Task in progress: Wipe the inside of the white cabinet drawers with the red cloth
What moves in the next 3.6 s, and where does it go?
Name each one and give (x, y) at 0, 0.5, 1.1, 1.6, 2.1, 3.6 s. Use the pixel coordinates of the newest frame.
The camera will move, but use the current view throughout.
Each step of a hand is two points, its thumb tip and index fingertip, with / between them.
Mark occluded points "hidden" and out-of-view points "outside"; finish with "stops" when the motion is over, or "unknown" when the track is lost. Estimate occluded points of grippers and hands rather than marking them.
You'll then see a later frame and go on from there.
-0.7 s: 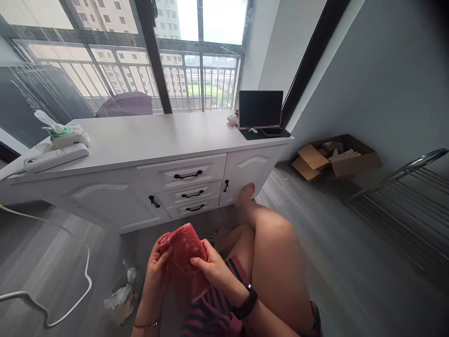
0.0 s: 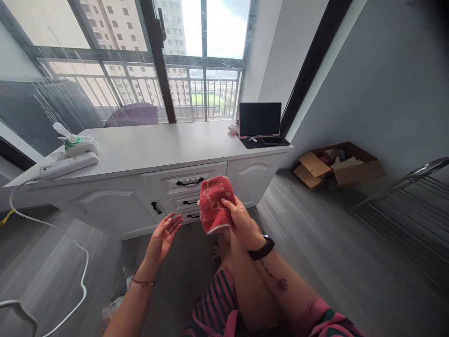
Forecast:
red cloth: (215, 204) (226, 173) (242, 173) (219, 169) (199, 203) (170, 180)
white drawer with black handle: (187, 180) (186, 179) (188, 190) (190, 206) (191, 213) (186, 213)
left hand: (171, 219)/(175, 213) (187, 184)/(186, 181) (189, 196)/(187, 198) (192, 214)/(191, 215) (192, 224)/(194, 222) (190, 221)/(193, 225)
right hand: (221, 200)/(220, 194) (231, 170)/(231, 166) (250, 171)/(249, 168) (222, 165)/(220, 162) (210, 208)/(198, 207) (176, 188)/(171, 186)

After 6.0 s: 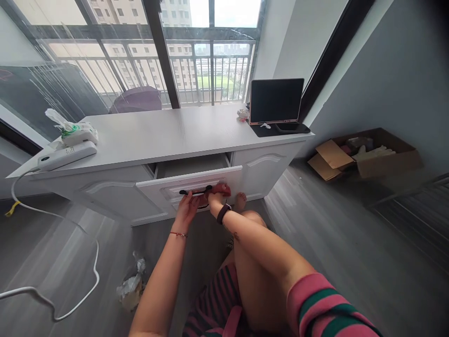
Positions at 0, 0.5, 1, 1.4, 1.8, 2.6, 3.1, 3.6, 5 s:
red cloth: (218, 191) (160, 200) (208, 180) (242, 166) (233, 176) (170, 266) (178, 271) (178, 304) (241, 193)
white drawer with black handle: (192, 186) (193, 185) (188, 187) (190, 177) (192, 169) stops
left hand: (192, 192)/(191, 193) (171, 225)/(167, 226) (190, 196)/(189, 196) (192, 182)/(190, 184) (192, 172)/(189, 174) (167, 268)/(162, 254) (177, 273)/(171, 261) (177, 283)/(185, 249) (197, 193)/(196, 193)
right hand: (206, 191)/(210, 186) (165, 197)/(168, 194) unknown

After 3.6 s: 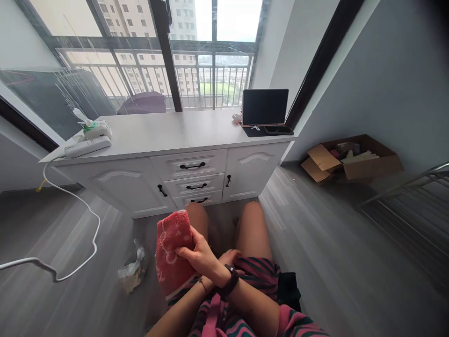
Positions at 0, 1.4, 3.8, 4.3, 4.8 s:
red cloth: (175, 251) (233, 186) hidden hidden (201, 189)
white drawer with black handle: (195, 185) (196, 186) hidden hidden (199, 210)
left hand: (174, 244)/(181, 223) (195, 187)/(193, 187) unknown
right hand: (177, 252)/(174, 236) (234, 183)/(236, 182) unknown

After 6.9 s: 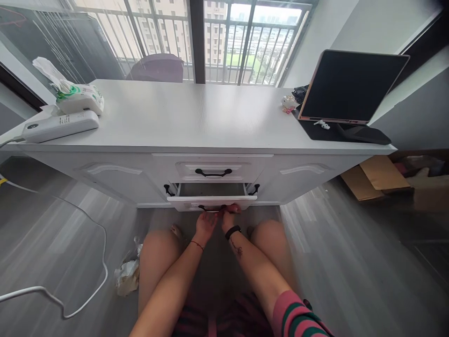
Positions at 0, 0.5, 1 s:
left hand: (206, 213)/(207, 212) (180, 215)/(183, 212) (208, 208)/(208, 205)

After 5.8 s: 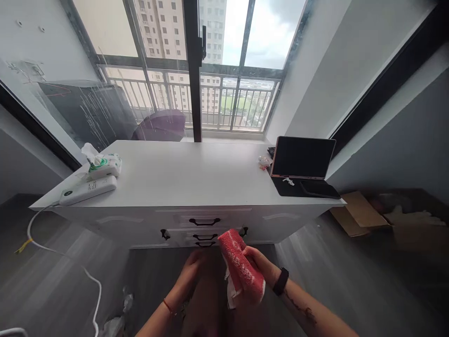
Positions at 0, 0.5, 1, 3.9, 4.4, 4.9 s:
red cloth: (241, 268) (254, 306) outside (195, 258) (193, 216) (215, 245)
white drawer with black handle: (204, 218) (204, 218) (204, 218) (205, 269) (203, 272) (202, 272)
left hand: (205, 257)/(205, 252) outside outside (194, 229)/(193, 235) (195, 211)/(198, 211) (202, 259)/(225, 253)

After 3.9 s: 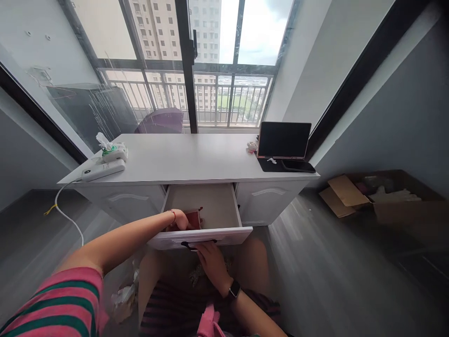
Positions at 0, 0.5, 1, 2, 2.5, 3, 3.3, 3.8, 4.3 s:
red cloth: (191, 221) (190, 193) (209, 216) (207, 212) (205, 210) (174, 229) (159, 239) (179, 217) (219, 214)
white drawer with black handle: (201, 236) (200, 237) (199, 238) (203, 236) (201, 232) (202, 230) (203, 222) (204, 220) (193, 221)
left hand: (190, 200)/(189, 204) (191, 189)/(193, 188) (198, 226)/(217, 222) unknown
right hand: (198, 253)/(193, 247) (197, 251)/(191, 247) (198, 250)/(192, 244) (196, 249)/(190, 242) (202, 248)/(196, 244) (240, 229)/(239, 221) (237, 219)/(237, 214) (235, 216)/(236, 213) (246, 208)/(236, 214)

